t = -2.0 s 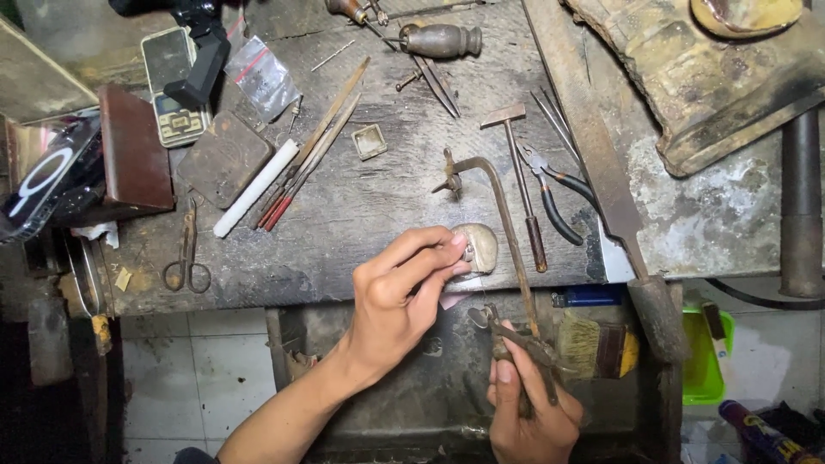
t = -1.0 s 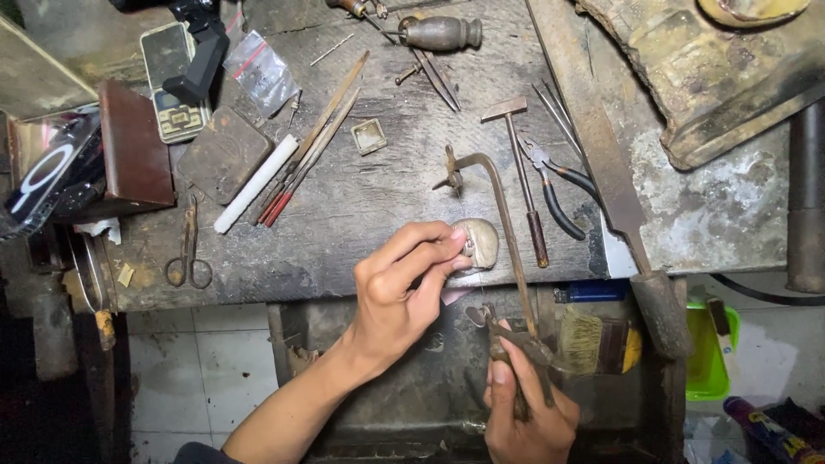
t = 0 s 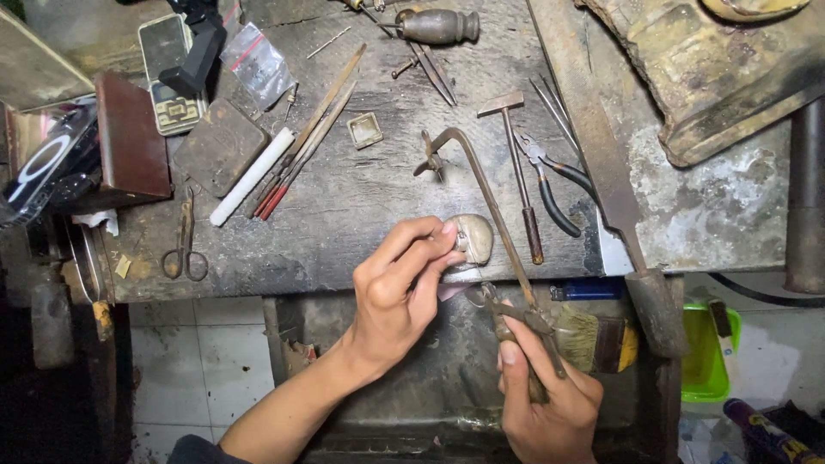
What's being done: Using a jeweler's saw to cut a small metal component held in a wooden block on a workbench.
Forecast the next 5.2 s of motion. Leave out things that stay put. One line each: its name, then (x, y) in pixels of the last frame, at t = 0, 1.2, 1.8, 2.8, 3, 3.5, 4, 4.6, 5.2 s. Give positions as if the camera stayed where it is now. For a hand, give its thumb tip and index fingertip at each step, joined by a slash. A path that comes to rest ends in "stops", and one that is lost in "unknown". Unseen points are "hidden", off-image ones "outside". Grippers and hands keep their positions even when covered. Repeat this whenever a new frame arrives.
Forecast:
jeweler's saw with wooden handle: (508, 245) (508, 247) (533, 278) (505, 235) (502, 242) (525, 261) (504, 235) (520, 259) (506, 244)
left hand: (449, 248)/(456, 236) (452, 247)/(455, 239) (455, 249)/(455, 240) (456, 249)/(453, 242) (453, 248)/(451, 246) (458, 249)/(451, 248) (456, 248)/(451, 245) (452, 247)/(450, 253) (455, 247)/(450, 253)
right hand: (512, 344)/(508, 320) (518, 344)/(514, 317) (543, 368)/(535, 347) (526, 342)/(522, 308) (522, 350)/(522, 318) (535, 355)/(531, 332) (522, 343)/(521, 313) (532, 357)/(529, 335) (526, 348)/(525, 319)

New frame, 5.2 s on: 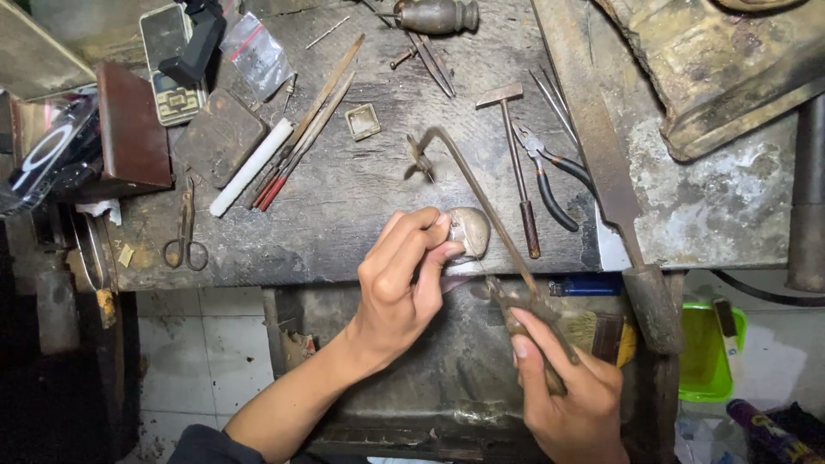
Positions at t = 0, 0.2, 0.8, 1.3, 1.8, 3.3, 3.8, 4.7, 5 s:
jeweler's saw with wooden handle: (504, 236) (520, 274) (502, 229) (516, 255) (517, 248) (670, 262) (599, 169) (583, 171) (574, 168)
small silver ring: (455, 232) (455, 231) (454, 232) (454, 232) (455, 231) (441, 239) (422, 281) (443, 295) (445, 294)
left hand: (450, 237)/(446, 244) (450, 237)/(446, 238) (448, 237)/(446, 241) (452, 236)/(445, 242) (450, 238)/(443, 244) (442, 249)/(435, 229) (429, 301)/(418, 253) (452, 308)/(433, 298) (455, 307)/(433, 298)
right hand: (521, 340)/(521, 311) (529, 358)/(523, 341) (515, 333)/(515, 305) (523, 349)/(520, 325) (530, 346)/(522, 329) (539, 360)/(564, 330) (460, 290)/(502, 255) (461, 287)/(489, 256) (460, 285)/(488, 253)

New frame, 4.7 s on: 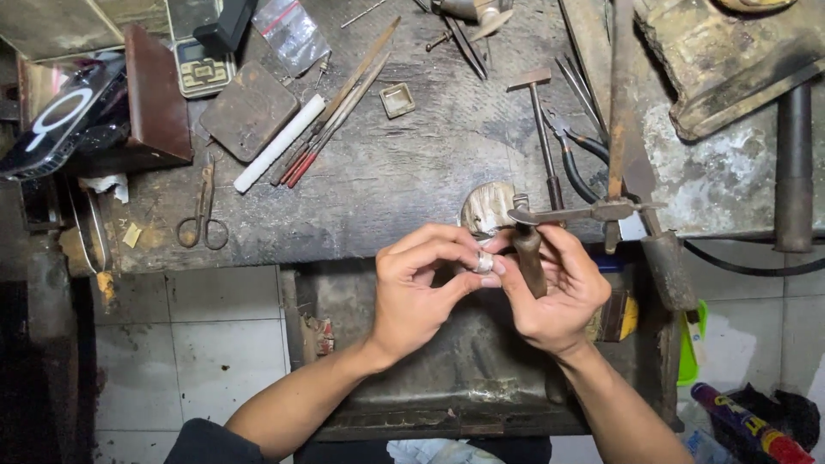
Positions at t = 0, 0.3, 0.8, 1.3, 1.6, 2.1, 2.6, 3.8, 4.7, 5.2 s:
jeweler's saw with wooden handle: (617, 142) (608, 140) (622, 135) (652, 160) (576, 221) (537, 209) (532, 197) (531, 191) (539, 236) (540, 235)
small silver ring: (483, 263) (484, 263) (482, 253) (502, 205) (502, 199) stops
left hand: (497, 272)/(477, 264) (498, 272)/(477, 265) (486, 259)/(476, 245) (499, 215)/(502, 191) (496, 208)/(502, 193) (489, 208)/(498, 196) (488, 208)/(496, 193) (483, 203)/(497, 196) stops
right hand: (496, 258)/(525, 226) (495, 255)/(523, 224) (496, 257)/(532, 215) (537, 261)/(615, 215) (526, 325)/(558, 280) (529, 307)/(528, 286) (531, 295)/(525, 276) (532, 293)/(531, 272) (555, 332)/(545, 313) (557, 336)/(546, 315)

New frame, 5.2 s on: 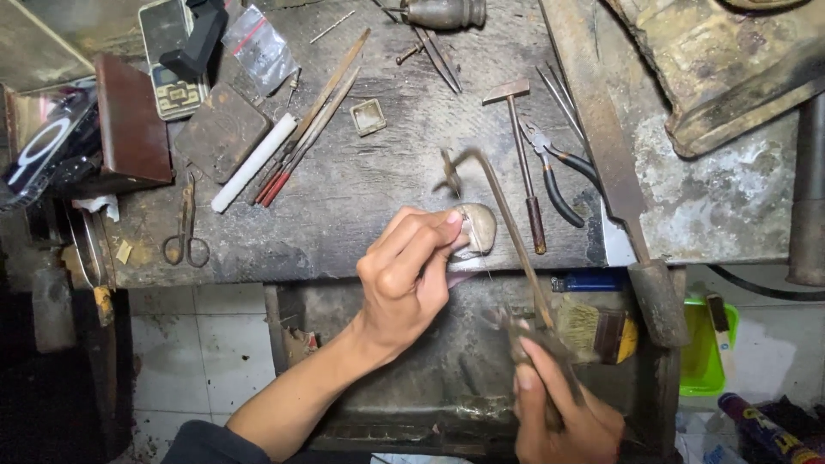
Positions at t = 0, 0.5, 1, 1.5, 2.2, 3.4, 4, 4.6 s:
right hand: (532, 368)/(524, 343) (524, 358)/(521, 339) (529, 367)/(525, 350) (517, 351)/(517, 324) (524, 348)/(522, 326) (548, 362)/(534, 345) (533, 341)/(524, 323) (535, 346)/(529, 323)

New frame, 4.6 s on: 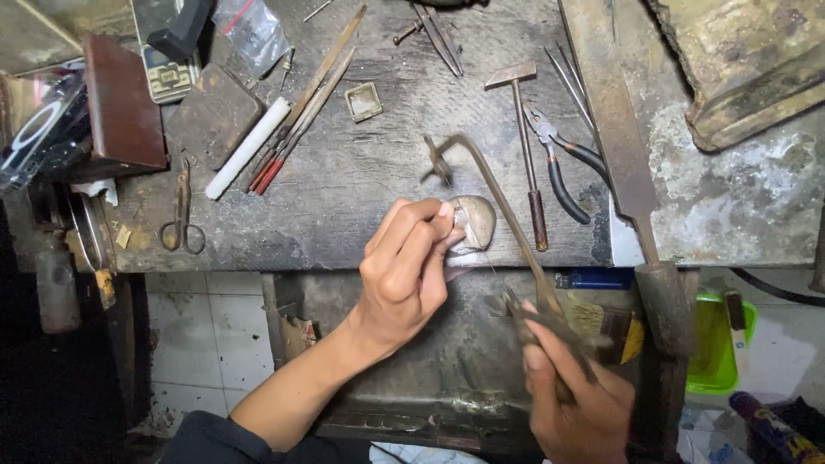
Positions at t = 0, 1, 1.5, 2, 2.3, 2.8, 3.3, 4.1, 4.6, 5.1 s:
jeweler's saw with wooden handle: (523, 245) (532, 263) (524, 257) (543, 276) (645, 244) (650, 153) (639, 142) (607, 159) (587, 156) (590, 159)
small silver ring: (459, 219) (459, 216) (459, 218) (459, 218) (456, 219) (427, 271) (427, 276) (451, 287) (452, 290) (425, 280)
left hand: (450, 222)/(445, 232) (450, 221)/(445, 234) (448, 223)/(448, 230) (449, 224)/(447, 233) (452, 232)/(445, 223) (431, 292)/(410, 227) (432, 294)/(429, 263) (443, 302)/(438, 283) (447, 310)/(439, 287) (434, 290)/(426, 265)
right hand: (534, 346)/(529, 322) (543, 359)/(533, 338) (532, 349)/(526, 329) (549, 366)/(543, 345) (555, 361)/(576, 316) (499, 317)/(534, 287) (480, 284)/(511, 251) (481, 285)/(507, 254) stops

